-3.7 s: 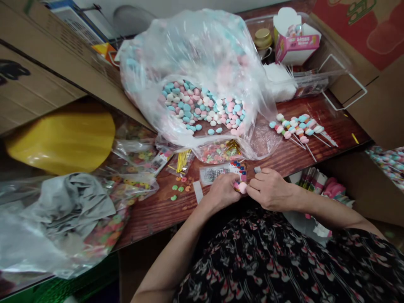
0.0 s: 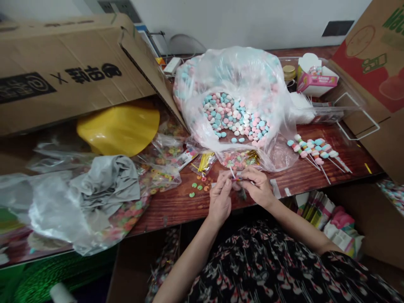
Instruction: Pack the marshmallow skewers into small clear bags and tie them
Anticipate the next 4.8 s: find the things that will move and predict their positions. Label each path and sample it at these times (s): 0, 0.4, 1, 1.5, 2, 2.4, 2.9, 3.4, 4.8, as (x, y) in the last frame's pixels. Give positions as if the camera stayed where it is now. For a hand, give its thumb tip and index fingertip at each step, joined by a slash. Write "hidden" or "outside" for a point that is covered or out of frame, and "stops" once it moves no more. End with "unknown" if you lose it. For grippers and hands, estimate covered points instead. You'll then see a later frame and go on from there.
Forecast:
pastel marshmallow skewer: (238, 188) (238, 193) (231, 210) (231, 205) (230, 201) (230, 198) (229, 197) (233, 194) (232, 188)
small clear printed bag: (238, 189) (238, 195) (230, 212) (230, 207) (230, 203) (230, 201) (229, 199) (233, 196) (232, 190)
left hand: (232, 182)/(235, 176) (238, 186)/(242, 187) (242, 189)/(240, 198) (244, 198)/(249, 198) (247, 194)/(247, 201) (235, 182)/(236, 187) (233, 178)/(234, 183) (237, 176)/(238, 180) (233, 172)/(235, 177)
right hand: (239, 181)/(237, 184) (244, 182)/(235, 183) (244, 192)/(232, 191) (244, 193)/(248, 198) (258, 177)/(258, 183) (252, 157)/(251, 158) (258, 143)/(254, 146) (258, 148)/(255, 151) (255, 142)/(250, 143)

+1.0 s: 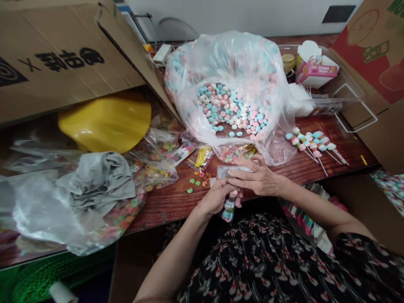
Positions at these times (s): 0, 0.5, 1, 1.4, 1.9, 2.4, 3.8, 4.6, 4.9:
pastel marshmallow skewer: (230, 205) (229, 201) (229, 197) (228, 194) (228, 192) (232, 189) (230, 183) (230, 189) (228, 197)
small clear printed bag: (229, 207) (229, 203) (228, 199) (228, 196) (228, 194) (231, 191) (230, 185) (230, 190) (227, 198)
gold twist tie: hidden hidden hidden hidden hidden hidden (244, 143) (224, 161) hidden
left hand: (241, 184)/(239, 193) (243, 193)/(248, 193) (246, 189)/(246, 195) (233, 177)/(234, 182) (231, 174)/(232, 178) (235, 171)/(236, 175) (231, 167)/(233, 172) (234, 168)/(233, 177) (237, 180)/(235, 188)
right hand: (242, 187)/(230, 186) (243, 188)/(246, 192) (256, 172)/(256, 177) (249, 151)/(249, 153) (256, 137)/(252, 140) (256, 142)/(252, 145) (252, 136)/(247, 137) (233, 172)/(229, 176) (243, 182)/(240, 188)

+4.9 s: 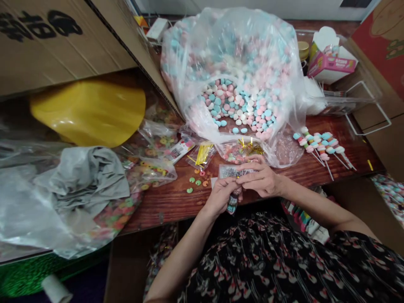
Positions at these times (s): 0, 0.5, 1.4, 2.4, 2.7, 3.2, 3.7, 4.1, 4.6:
pastel marshmallow skewer: (233, 200) (238, 204) (247, 191) (242, 212) (241, 220) (246, 194) (250, 170) (230, 175) (212, 220)
small clear printed bag: (232, 202) (237, 205) (247, 192) (240, 214) (237, 222) (244, 195) (250, 171) (229, 175) (211, 223)
gold twist tie: hidden hidden (250, 180) (252, 186) (255, 201) hidden hidden hidden (215, 186)
left hand: (243, 183)/(241, 191) (250, 187)/(246, 197) (250, 184)/(249, 194) (253, 189)/(250, 199) (262, 213)/(255, 219) (254, 228)/(249, 219) (263, 204)/(257, 200) (234, 176)/(241, 167) unknown
right hand: (250, 185)/(245, 191) (253, 188)/(253, 193) (252, 186)/(250, 187) (250, 190)/(253, 191) (264, 208)/(260, 213) (260, 224)/(261, 222) (255, 172)/(259, 180) (244, 179)/(242, 180) (218, 193)/(221, 188)

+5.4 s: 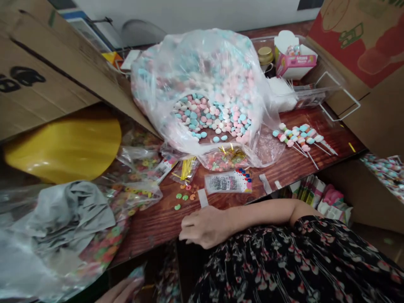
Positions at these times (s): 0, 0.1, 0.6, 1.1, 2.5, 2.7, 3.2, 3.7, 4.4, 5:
pastel marshmallow skewer with green ring: (290, 142) (290, 142) (290, 142) (287, 144) (261, 176) (254, 182) (250, 180) (253, 180) (250, 184) (248, 187)
small clear printed bag: (227, 183) (227, 183) (227, 183) (229, 177) (230, 178) (231, 179) (230, 182) (240, 184) (242, 189) (239, 191)
right hand: (191, 244)/(189, 242) (209, 219)/(207, 221) (300, 149)/(300, 148) (301, 153)/(298, 154) (286, 176)/(280, 179) (284, 177)/(278, 181) (274, 177)/(270, 178) (284, 173)/(275, 176) unknown

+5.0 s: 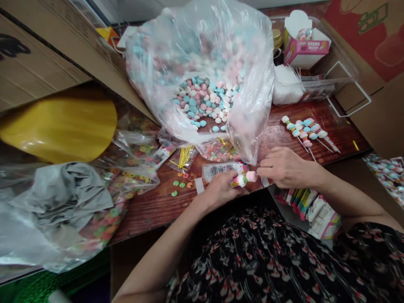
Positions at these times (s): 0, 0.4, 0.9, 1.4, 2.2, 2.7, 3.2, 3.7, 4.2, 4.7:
pastel marshmallow skewer with green ring: (242, 179) (240, 177) (239, 183) (239, 186) (225, 179) (217, 186) (223, 185) (226, 192) (229, 198) (225, 177)
small clear printed bag: (234, 183) (232, 181) (232, 184) (232, 186) (204, 181) (210, 187) (214, 190) (220, 192) (222, 200) (214, 182)
left hand: (244, 191)/(238, 185) (243, 189)/(238, 181) (246, 192)/(240, 188) (247, 197)/(240, 190) (213, 187)/(214, 174) (214, 190)/(211, 188) (221, 195)/(217, 190) (226, 199)/(226, 192) (235, 202)/(235, 196) (216, 192)/(217, 191)
right hand: (265, 173)/(263, 177) (263, 169)/(262, 171) (262, 178)/(260, 179) (264, 184)/(261, 186) (250, 178)/(246, 179) (243, 182)/(234, 184) (242, 174)/(239, 176) (251, 187)/(248, 189) (252, 192)/(248, 192) (248, 169)/(245, 172)

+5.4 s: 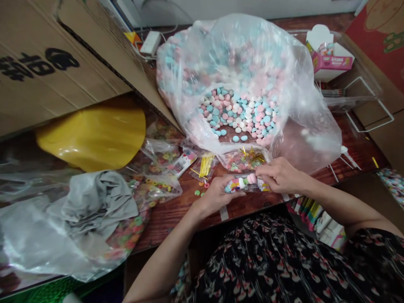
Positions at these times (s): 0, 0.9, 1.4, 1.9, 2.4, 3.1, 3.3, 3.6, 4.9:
pastel marshmallow skewer with green ring: (241, 183) (218, 176) (236, 185) (252, 178) (247, 185) (243, 187) (244, 176) (234, 171) (227, 179)
small clear printed bag: (230, 186) (213, 178) (227, 186) (241, 180) (236, 190) (233, 185) (231, 182) (207, 168) (205, 168)
left hand: (243, 194)/(240, 188) (210, 185)/(215, 182) (231, 188)/(232, 187) (249, 184)/(248, 171) (243, 194)/(243, 192) (239, 191)/(243, 187) (233, 191)/(232, 185) (226, 194)/(224, 197) (205, 164)/(214, 173)
right hand: (260, 175)/(260, 181) (237, 170)/(239, 175) (262, 184)/(257, 185) (274, 176)/(272, 179) (269, 180)/(262, 182) (256, 184)/(257, 189) (262, 174)/(256, 175) (254, 175)/(249, 175) (248, 183)/(244, 187)

